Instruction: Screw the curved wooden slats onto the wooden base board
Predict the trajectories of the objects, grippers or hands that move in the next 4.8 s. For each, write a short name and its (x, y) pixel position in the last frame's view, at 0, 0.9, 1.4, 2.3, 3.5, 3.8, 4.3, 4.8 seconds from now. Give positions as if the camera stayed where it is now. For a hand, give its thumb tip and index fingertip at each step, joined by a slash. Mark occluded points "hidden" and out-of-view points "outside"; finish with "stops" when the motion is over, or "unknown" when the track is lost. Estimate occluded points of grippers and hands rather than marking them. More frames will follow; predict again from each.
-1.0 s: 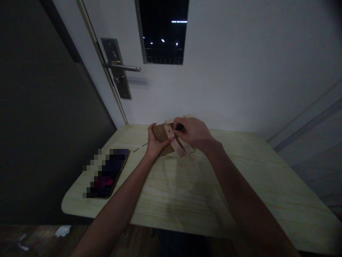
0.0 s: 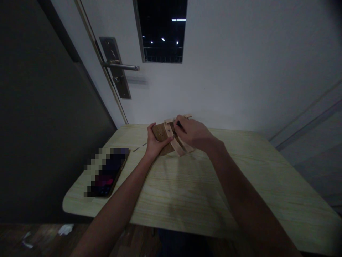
right hand: (175, 126)/(177, 126) (179, 135)/(178, 127) (177, 128)/(182, 125) (180, 134)/(179, 126) (176, 129)/(184, 128) (178, 130)/(179, 123) (177, 129)/(178, 125) (178, 128)/(183, 128)

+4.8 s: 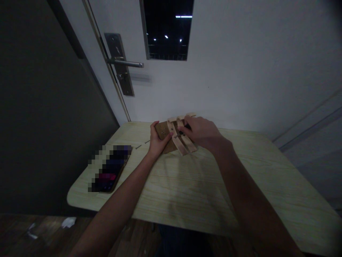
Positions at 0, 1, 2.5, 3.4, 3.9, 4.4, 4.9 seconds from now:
right hand: (181, 127)/(186, 126) (179, 130)/(179, 123) (179, 127)/(181, 123) (182, 125)/(185, 122) (179, 122)/(180, 123) (181, 130)/(182, 123) (181, 124)/(184, 126)

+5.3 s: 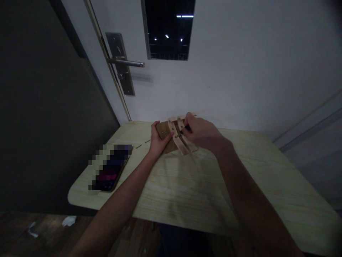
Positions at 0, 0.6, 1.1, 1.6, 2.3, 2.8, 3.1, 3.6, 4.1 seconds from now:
small black screwdriver: (187, 128) (185, 128) (187, 126) (185, 126) (186, 125) (186, 124) (185, 123) (182, 123) (180, 123)
right hand: (185, 129)/(185, 124) (179, 129)/(182, 124) (179, 127)/(184, 126) (180, 127)/(182, 127) (180, 125)/(186, 123) (183, 127)/(184, 124) (180, 124)/(186, 122) (179, 122)/(181, 120) (182, 119)/(176, 115)

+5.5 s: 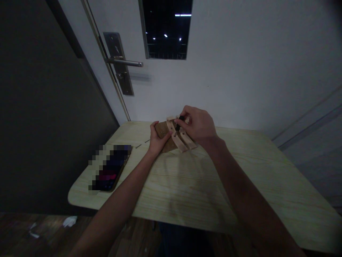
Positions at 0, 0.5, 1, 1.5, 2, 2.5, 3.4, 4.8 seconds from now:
left hand: (172, 133)/(159, 123) (172, 133)/(161, 121) (171, 132)/(168, 123) stops
right hand: (177, 119)/(180, 118) (176, 120)/(174, 118) (181, 122)/(174, 116) (179, 122)/(173, 117) (178, 122)/(177, 119) (181, 119)/(174, 113) (176, 119)/(173, 118) (177, 121)/(170, 119)

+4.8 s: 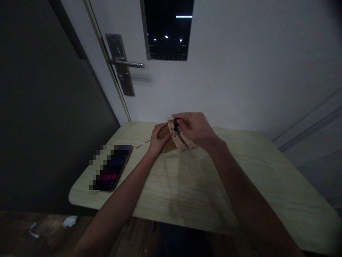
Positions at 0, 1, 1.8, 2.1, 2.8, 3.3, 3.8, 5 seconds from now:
right hand: (178, 122)/(170, 120) (177, 121)/(178, 118) (179, 119)/(175, 113) (176, 120)/(175, 120) (176, 121)/(176, 120) (176, 122)/(178, 120) (180, 121)/(175, 119) (177, 123)/(173, 124)

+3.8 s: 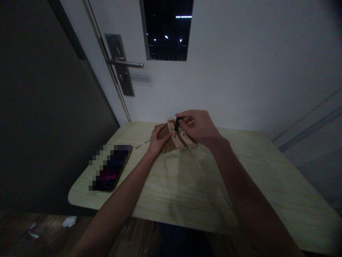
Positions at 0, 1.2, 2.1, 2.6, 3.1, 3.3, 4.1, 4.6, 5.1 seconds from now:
right hand: (180, 121)/(174, 119) (176, 123)/(172, 124) (175, 123)/(175, 120) (180, 119)/(176, 116) (176, 120)/(184, 121) (176, 119)/(180, 120) (177, 122)/(177, 118) stops

